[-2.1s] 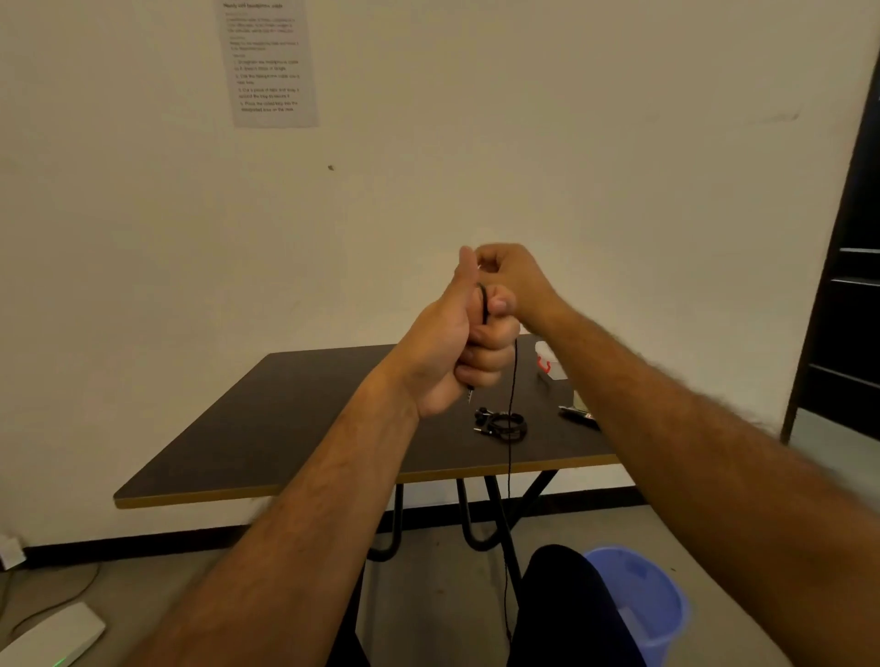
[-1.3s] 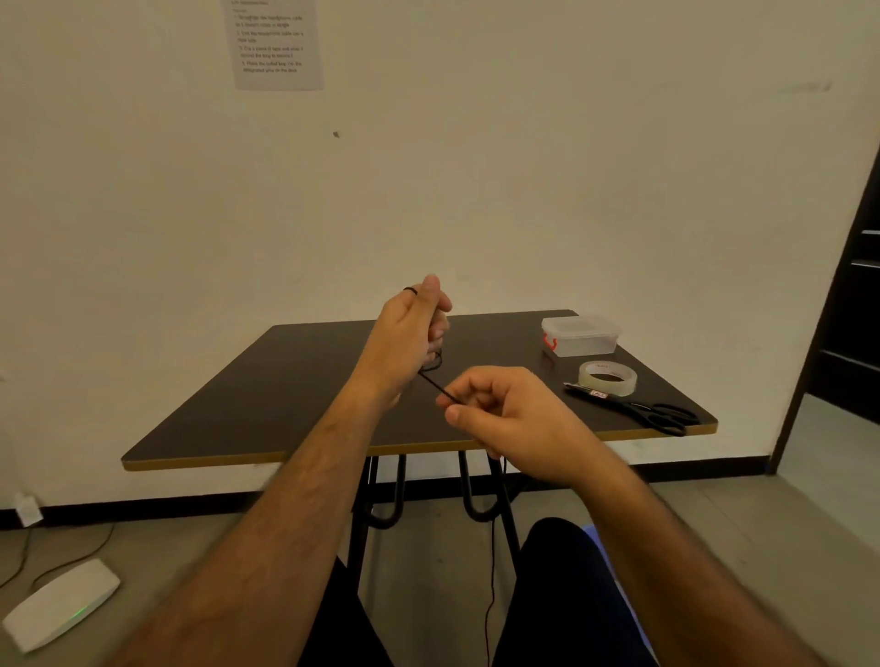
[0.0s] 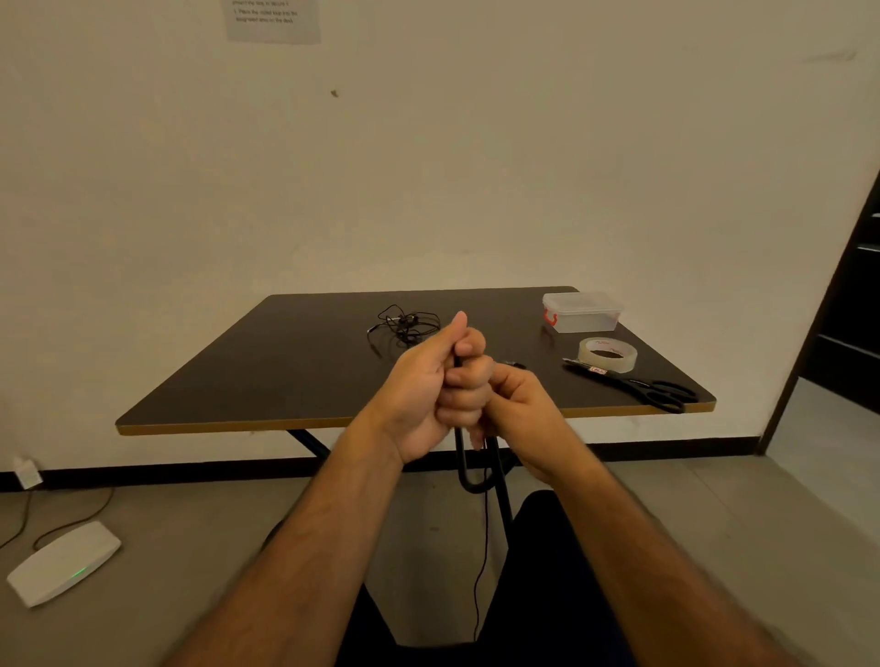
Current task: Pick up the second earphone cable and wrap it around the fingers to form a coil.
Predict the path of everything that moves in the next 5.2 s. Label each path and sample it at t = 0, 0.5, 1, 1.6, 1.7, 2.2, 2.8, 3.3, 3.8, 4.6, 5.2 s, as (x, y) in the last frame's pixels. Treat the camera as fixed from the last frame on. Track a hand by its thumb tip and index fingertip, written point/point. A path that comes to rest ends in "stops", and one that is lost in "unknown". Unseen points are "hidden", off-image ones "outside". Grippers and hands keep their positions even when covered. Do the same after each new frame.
black earphone cable: (461, 374) (426, 425) (460, 401) (421, 360) (416, 365) (449, 360) (471, 359) (448, 351) (441, 344) (454, 352) (487, 342)
left hand: (465, 315)/(463, 356) (420, 334)/(439, 366) (462, 353)/(472, 403) (425, 277)/(431, 312) (418, 260)/(429, 297) (452, 302)/(463, 351) (477, 307)/(480, 370) (454, 280)/(478, 312) (444, 277)/(466, 304) (466, 289)/(471, 327) (492, 285)/(498, 354)
right hand: (463, 382)/(449, 393) (464, 485)/(438, 470) (473, 369)/(464, 363) (425, 406)/(413, 423) (427, 413)/(413, 421) (468, 347)/(458, 352) (473, 327)/(469, 326) (447, 416)/(430, 412) (451, 408)/(434, 411) (480, 358)/(475, 363) (484, 321)/(477, 327)

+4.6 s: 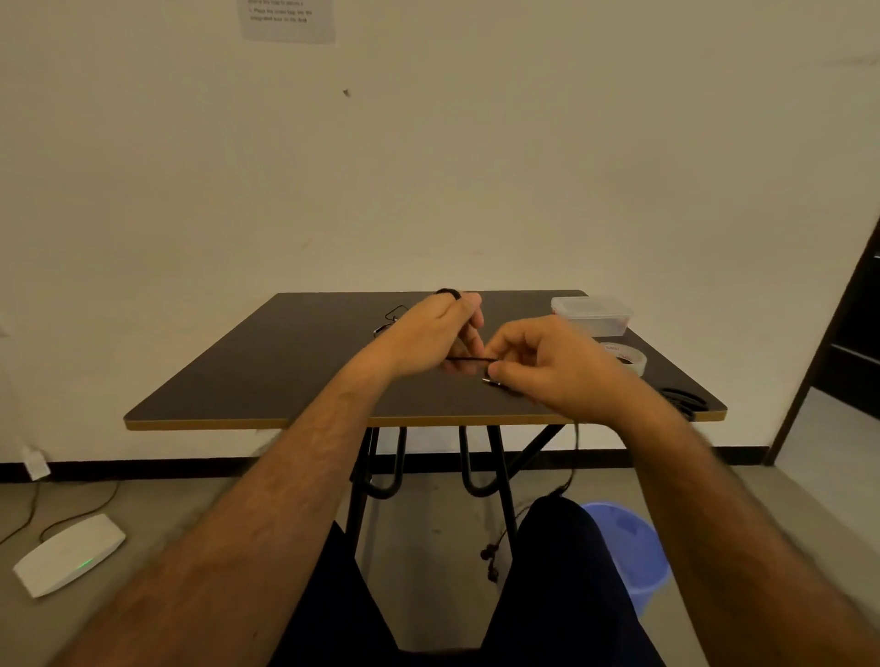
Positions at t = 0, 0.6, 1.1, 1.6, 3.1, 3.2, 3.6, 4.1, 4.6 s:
black earphone cable: (462, 355) (496, 346) (472, 320) (472, 344) (472, 333) (468, 335) (461, 339) (460, 354) (464, 360)
left hand: (476, 291)/(480, 330) (503, 288)/(508, 358) (475, 248)/(497, 287) (490, 301)/(495, 342) (458, 260)/(497, 301) (454, 264)/(493, 305) (439, 288)/(489, 320) (480, 341)/(496, 325) (465, 304)/(477, 350)
right hand: (489, 362)/(483, 367) (494, 324)/(486, 330) (472, 383)/(448, 387) (490, 386)/(474, 380) (474, 371)/(468, 355) (480, 362)/(474, 356) (500, 344)/(478, 338) (471, 358)/(472, 354) (462, 362)/(456, 358)

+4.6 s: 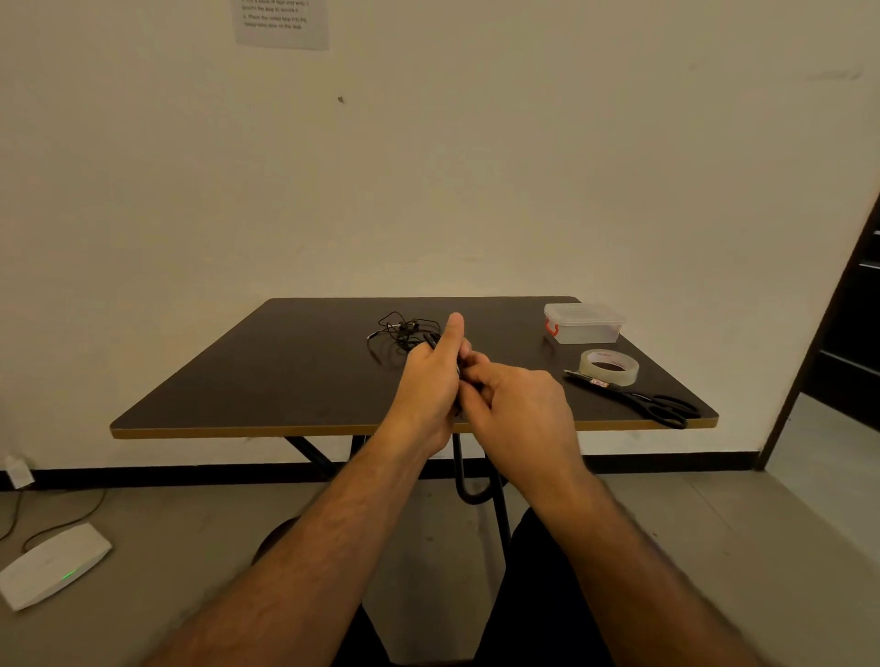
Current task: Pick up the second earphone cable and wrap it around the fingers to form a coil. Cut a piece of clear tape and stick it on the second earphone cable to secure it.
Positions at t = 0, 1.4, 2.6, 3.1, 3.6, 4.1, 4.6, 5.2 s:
black earphone cable: (458, 369) (445, 385) (422, 381) stops
left hand: (459, 313)/(470, 359) (442, 338)/(449, 370) (415, 352)/(415, 366) (415, 361)/(414, 363) (413, 356)/(413, 359) (427, 335)/(427, 339) (564, 353)/(561, 349) (581, 369)/(580, 372)
right hand: (456, 371)/(450, 367) (459, 360)/(453, 369) (430, 368)/(438, 375) (428, 368)/(436, 371) (432, 353)/(440, 363) (477, 331)/(477, 335) (632, 375)/(628, 370) (649, 413)/(642, 390)

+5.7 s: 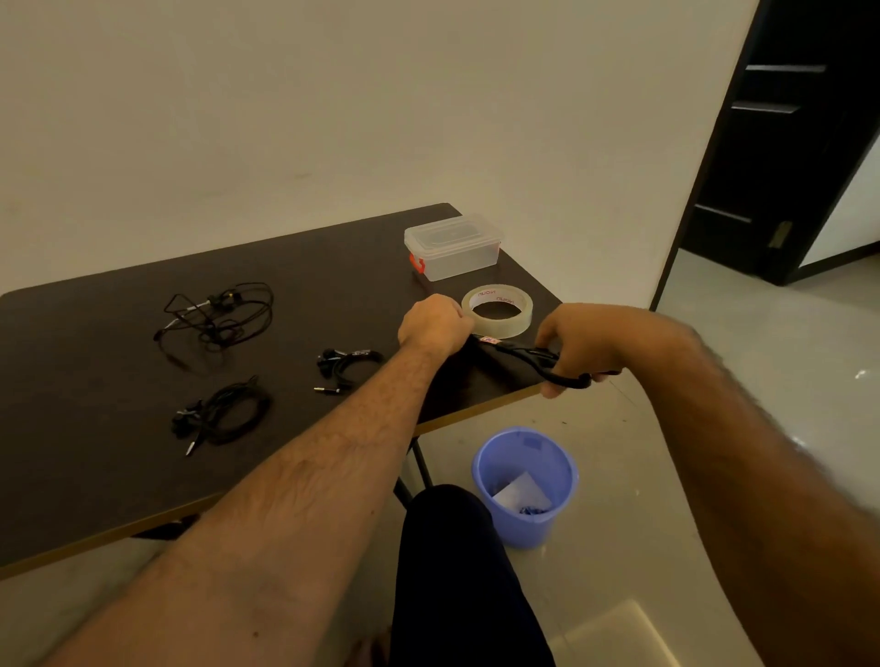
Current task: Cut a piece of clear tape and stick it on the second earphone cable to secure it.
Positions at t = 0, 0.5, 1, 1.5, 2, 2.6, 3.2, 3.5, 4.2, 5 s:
black scissors: (529, 356) (540, 270) (479, 293) (479, 296) (487, 299) (543, 287) (506, 391) (497, 375) (486, 377) (494, 359)
piece of clear tape: hidden hidden hidden (448, 337) (450, 338) (451, 343) (456, 332) (453, 332) (441, 332) (428, 310)
left hand: (468, 319)/(464, 323) (462, 323)/(460, 323) (452, 322)/(453, 323) (428, 335)/(417, 333) (433, 337)/(420, 333) (433, 339)/(436, 348) (434, 331)/(444, 338) (434, 332)/(443, 337) (424, 330)/(430, 339) (409, 313)/(408, 326)
right hand: (542, 388)/(541, 361) (553, 314)/(550, 281) (497, 328)/(501, 294) (472, 326)/(500, 311) (489, 320)/(508, 313) (523, 287)/(528, 304) (514, 376)/(488, 429) (504, 361)/(480, 415) (486, 364)/(478, 404) (488, 387)/(522, 369)

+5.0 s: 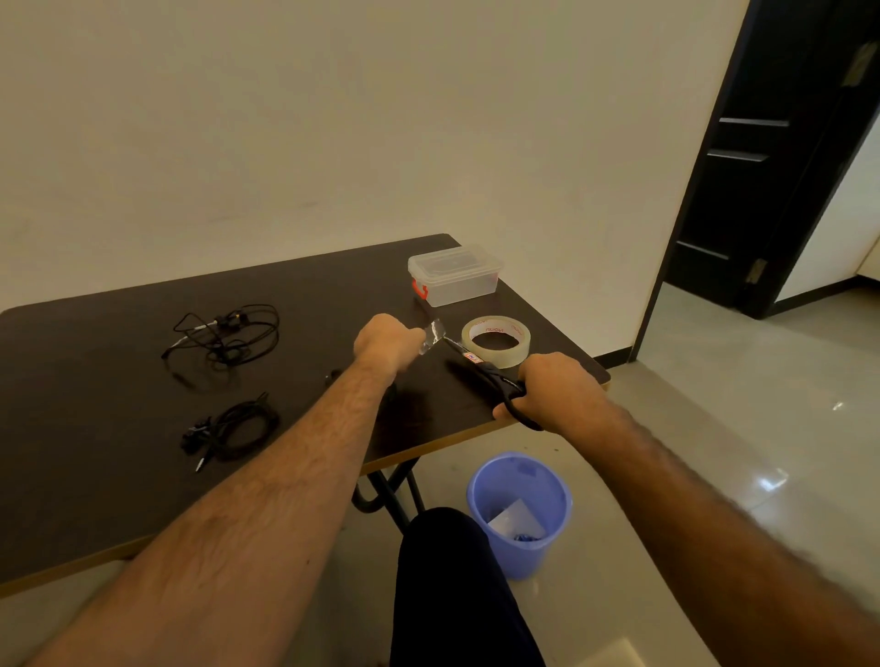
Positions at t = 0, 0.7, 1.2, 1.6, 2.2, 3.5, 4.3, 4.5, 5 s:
black earphone cable: (231, 432) (231, 432) (231, 432) (231, 432) (231, 432) (214, 439) (194, 447) (188, 450) (172, 416)
black scissors: (498, 381) (502, 369) (505, 371) (470, 402) stops
piece of clear tape: (433, 334) (453, 330) (455, 326) (430, 312) (281, 321) (250, 349) (208, 375) (196, 381) (172, 322)
left hand: (416, 337)/(413, 349) (447, 343)/(451, 338) (444, 346)/(452, 339) (423, 329)/(429, 321) (276, 334)/(287, 330) (243, 445)/(248, 427) (234, 416)/(243, 423) (220, 408)/(227, 427) (177, 358)/(219, 385)
right hand: (491, 409)/(523, 392) (523, 381)/(529, 367) (526, 392)/(528, 367) (448, 319)/(454, 333) (282, 328)/(282, 329) (256, 356)/(266, 369) (212, 385)/(218, 392) (205, 371)/(211, 380) (185, 311)/(195, 327)

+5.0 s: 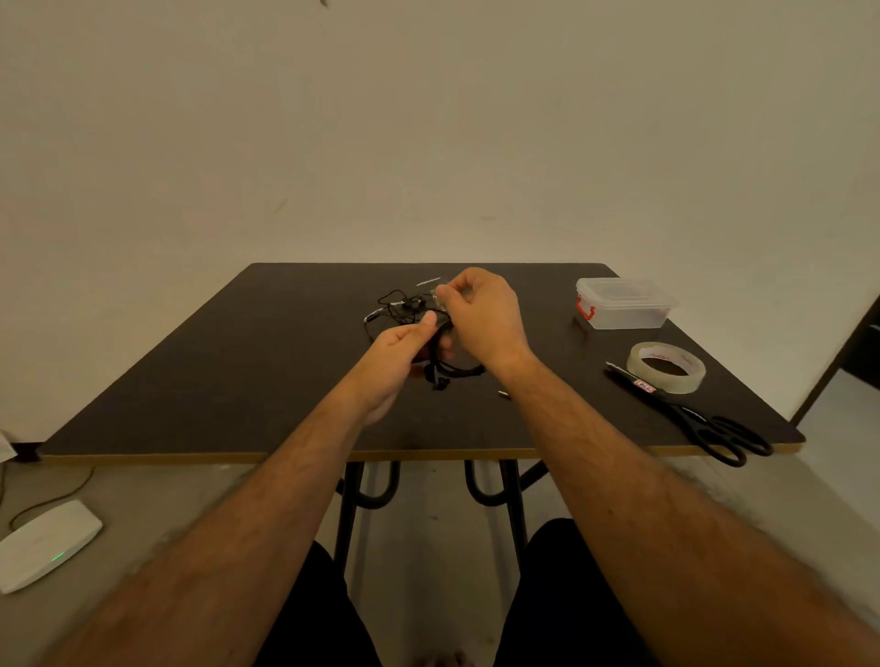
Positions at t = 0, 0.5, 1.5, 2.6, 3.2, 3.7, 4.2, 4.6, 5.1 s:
black earphone cable: (451, 356) (465, 355) (486, 331) (488, 372) (487, 368) (483, 378) (501, 412) (526, 406) (538, 375)
piece of clear tape: (430, 289) (471, 274) (511, 254) (479, 299) (483, 290) (497, 325) (524, 343) (533, 340) (527, 320)
left hand: (436, 316)/(457, 345) (437, 340)/(458, 354) (453, 284)/(471, 325) (470, 287)/(475, 329) (475, 286)/(480, 329) (476, 308)/(482, 340) (498, 337)/(506, 366) (527, 327)/(533, 359) (519, 305)/(526, 345)
right hand: (442, 282)/(445, 296) (473, 265)/(473, 287) (517, 255)/(506, 272) (478, 308)/(483, 296) (487, 296)/(523, 308) (489, 322)/(522, 314) (536, 324)/(528, 329) (536, 326)/(531, 334) (526, 313)/(511, 320)

